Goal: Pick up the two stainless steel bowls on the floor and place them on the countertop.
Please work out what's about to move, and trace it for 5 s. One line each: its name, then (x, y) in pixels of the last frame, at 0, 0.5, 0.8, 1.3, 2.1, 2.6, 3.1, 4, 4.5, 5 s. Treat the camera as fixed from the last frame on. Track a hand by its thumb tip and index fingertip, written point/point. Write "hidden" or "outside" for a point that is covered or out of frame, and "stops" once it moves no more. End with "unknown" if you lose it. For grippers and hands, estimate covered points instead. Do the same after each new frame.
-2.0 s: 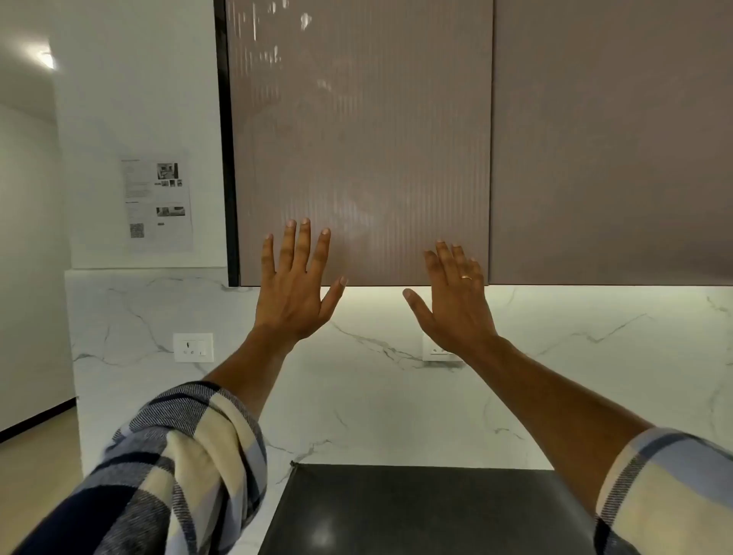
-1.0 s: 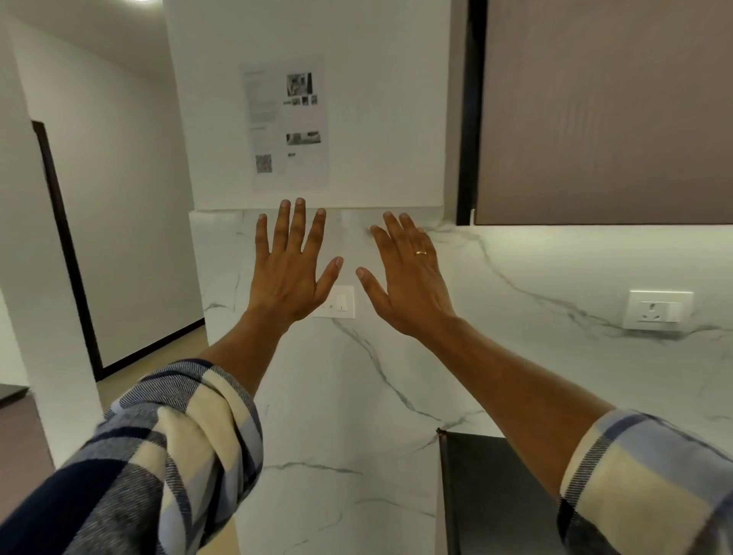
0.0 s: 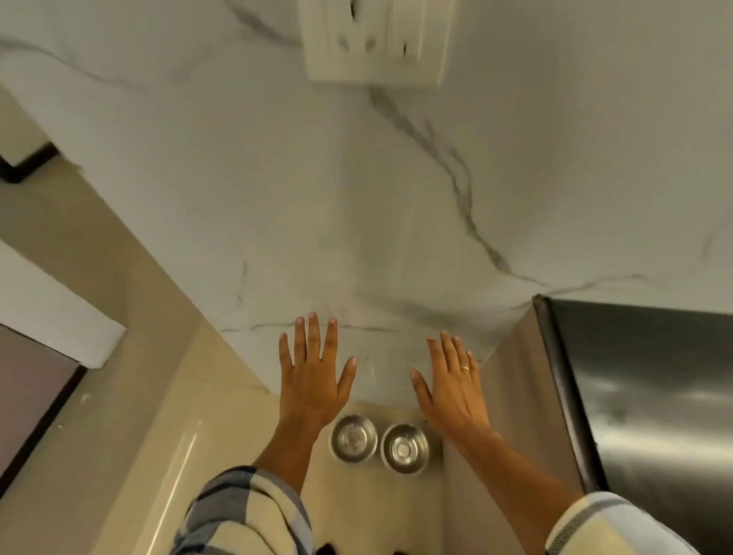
stainless steel bowl: (353, 439) (353, 439) (353, 439) (352, 441) (355, 438) (349, 427) (323, 376) (568, 495) outside outside
stainless steel bowl: (404, 449) (404, 449) (404, 449) (403, 449) (402, 454) (411, 438) (430, 403) outside outside outside
left hand: (353, 358)/(329, 324) (357, 441)/(345, 420) (355, 455)/(341, 434) (343, 460)/(331, 446) (348, 463)/(346, 458) (341, 454)/(339, 449) (308, 413)/(309, 404) outside/(513, 533) outside outside
right hand: (415, 366)/(435, 332) (401, 444)/(415, 432) (404, 474)/(421, 461) (413, 474)/(420, 483) (407, 484)/(416, 473) (416, 468)/(429, 454) (441, 444)/(457, 412) outside outside outside

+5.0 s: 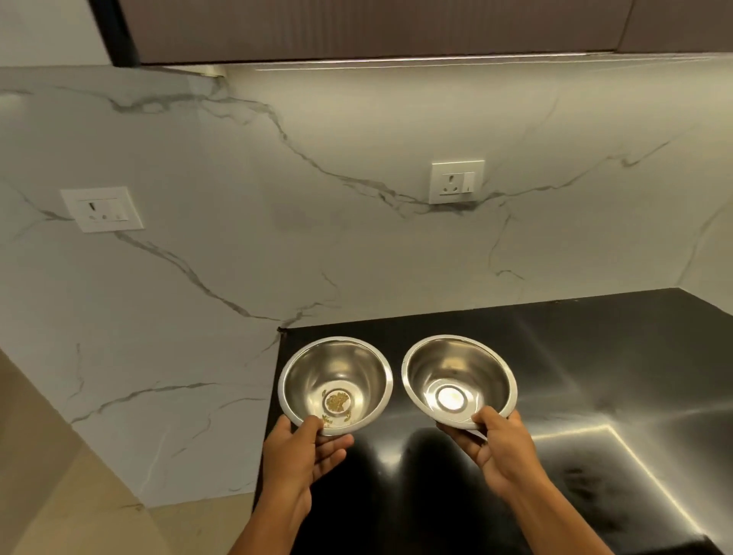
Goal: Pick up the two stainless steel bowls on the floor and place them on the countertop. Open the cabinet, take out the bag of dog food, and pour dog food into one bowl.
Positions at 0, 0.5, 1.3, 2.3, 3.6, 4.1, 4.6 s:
stainless steel bowl: (336, 386) (378, 373) (378, 359) (378, 359) (378, 359) (378, 359) hidden
stainless steel bowl: (459, 382) (472, 364) (464, 352) (464, 352) (464, 352) (464, 352) hidden
brown cabinet door: (366, 30) (366, 30) (366, 30) (366, 30) hidden outside outside
left hand: (322, 419)/(320, 410) (373, 404)/(368, 395) (364, 383)/(356, 403) (478, 105)/outside unknown
right hand: (471, 419)/(482, 391) (482, 390)/(485, 373) (494, 368)/(510, 371) (511, 129)/(553, 68) unknown

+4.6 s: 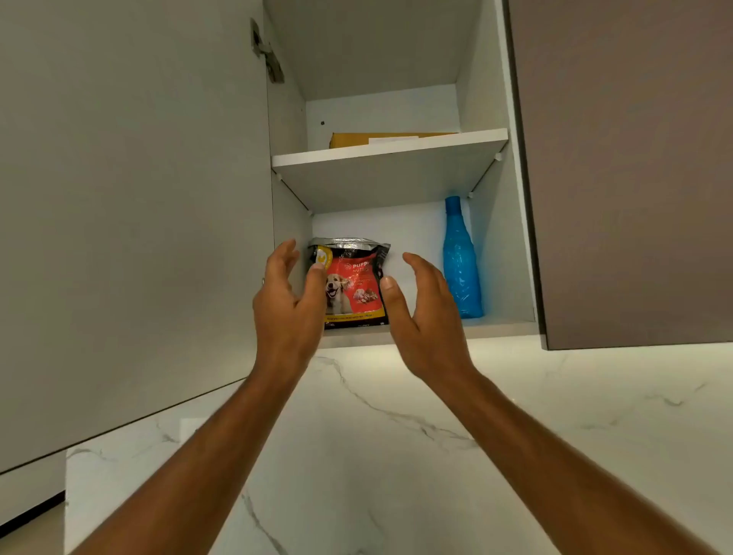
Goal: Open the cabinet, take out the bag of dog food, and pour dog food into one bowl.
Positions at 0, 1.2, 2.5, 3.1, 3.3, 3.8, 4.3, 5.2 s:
red bag of dog food: (350, 284) (350, 282) (390, 274) (399, 268) (406, 269) (444, 318) (472, 471) outside
left hand: (318, 265)/(298, 239) (336, 250)/(350, 279) (376, 238)/(370, 260) (346, 216)/(350, 234) (353, 211)/(357, 229) (379, 257)/(386, 279) (417, 433)/(418, 442) outside
right hand: (385, 280)/(402, 252) (348, 275)/(365, 281) (417, 233)/(414, 241) (433, 218)/(428, 233) (448, 216)/(440, 231) (494, 262)/(483, 276) (518, 411)/(511, 441) outside

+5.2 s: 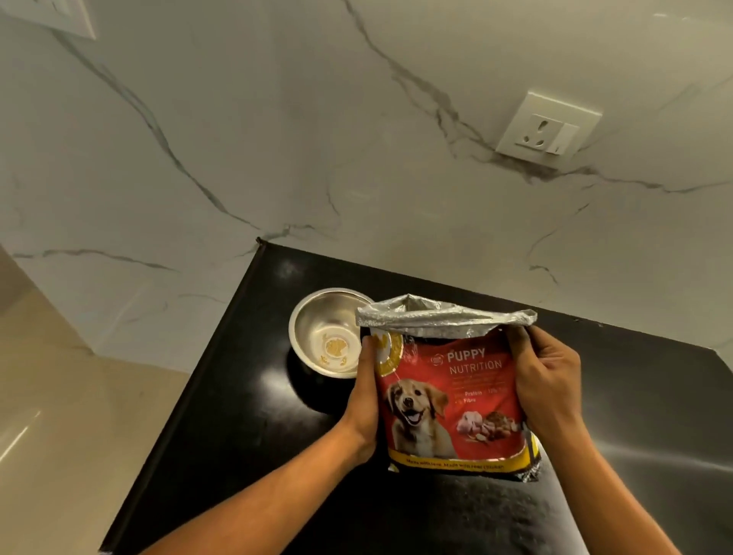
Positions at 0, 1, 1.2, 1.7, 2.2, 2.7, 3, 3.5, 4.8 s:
red bag of dog food: (454, 389) (434, 377) (433, 369) (439, 366) (448, 367) (447, 369) (446, 366) (447, 364) (451, 362)
left hand: (373, 338)/(420, 356) (352, 347)/(414, 363) (349, 343)/(413, 358) (352, 351)/(422, 362) (361, 352)/(431, 362) (366, 353)/(440, 366) (366, 352)/(442, 368) (367, 351)/(444, 365) (370, 351)/(441, 360)
right hand: (512, 324)/(495, 335) (444, 283)/(448, 312) (439, 276)/(442, 306) (433, 273)/(432, 298) (442, 271)/(439, 294) (442, 270)/(440, 292) (438, 267)/(437, 291) (439, 264)/(438, 288) (433, 259)/(435, 283)

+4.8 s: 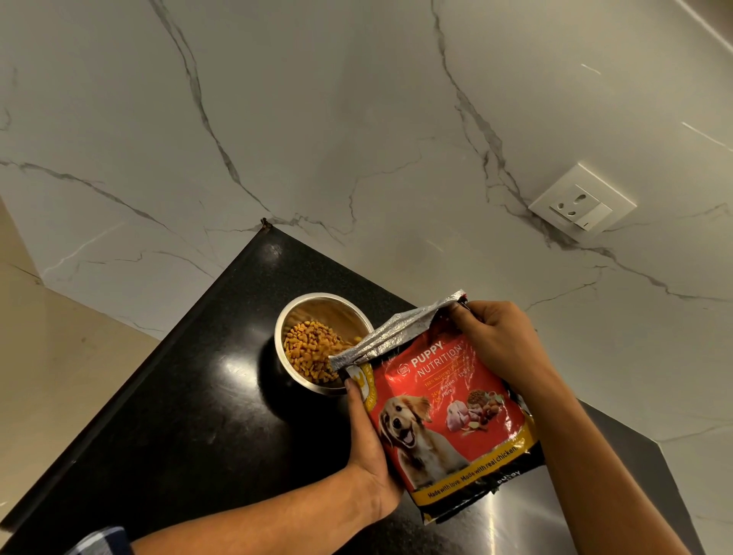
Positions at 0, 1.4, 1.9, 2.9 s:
red bag of dog food: (440, 409) (450, 406) (449, 401) (451, 388)
left hand: (360, 375)/(423, 399) (369, 373)/(434, 401) (368, 371)/(437, 397) (368, 360)/(435, 384)
right hand: (451, 301)/(444, 324) (458, 296)/(452, 323) (457, 291)/(452, 317) (459, 279)/(454, 307)

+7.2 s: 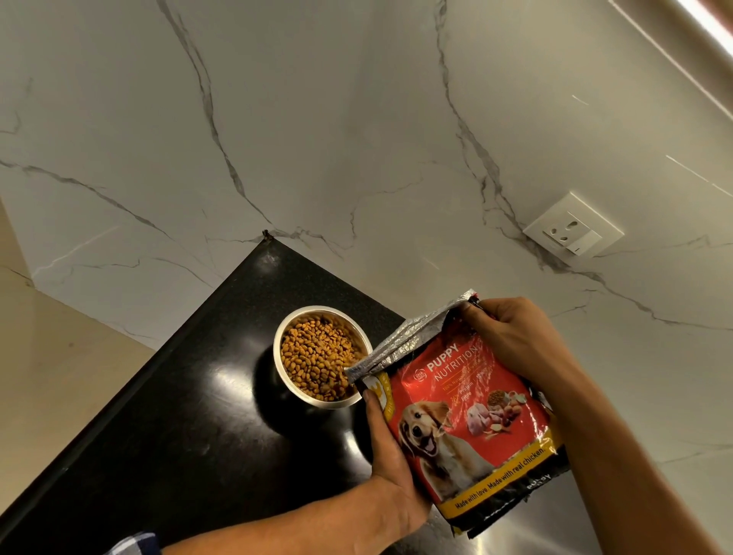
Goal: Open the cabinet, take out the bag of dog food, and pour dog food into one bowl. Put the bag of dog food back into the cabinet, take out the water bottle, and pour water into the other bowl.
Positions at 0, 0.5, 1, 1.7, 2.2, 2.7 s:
red bag of dog food: (460, 417) (454, 421) (439, 426) (468, 370) (544, 330) (636, 306)
left hand: (381, 384)/(439, 400) (373, 380)/(436, 408) (363, 369)/(422, 405) (423, 276)/(438, 310) (511, 209)/(507, 229) (642, 76)/(673, 104)
right hand: (462, 299)/(455, 324) (466, 308)/(457, 332) (473, 319)/(458, 346) (576, 343)/(545, 336) (706, 317)/(650, 303) outside

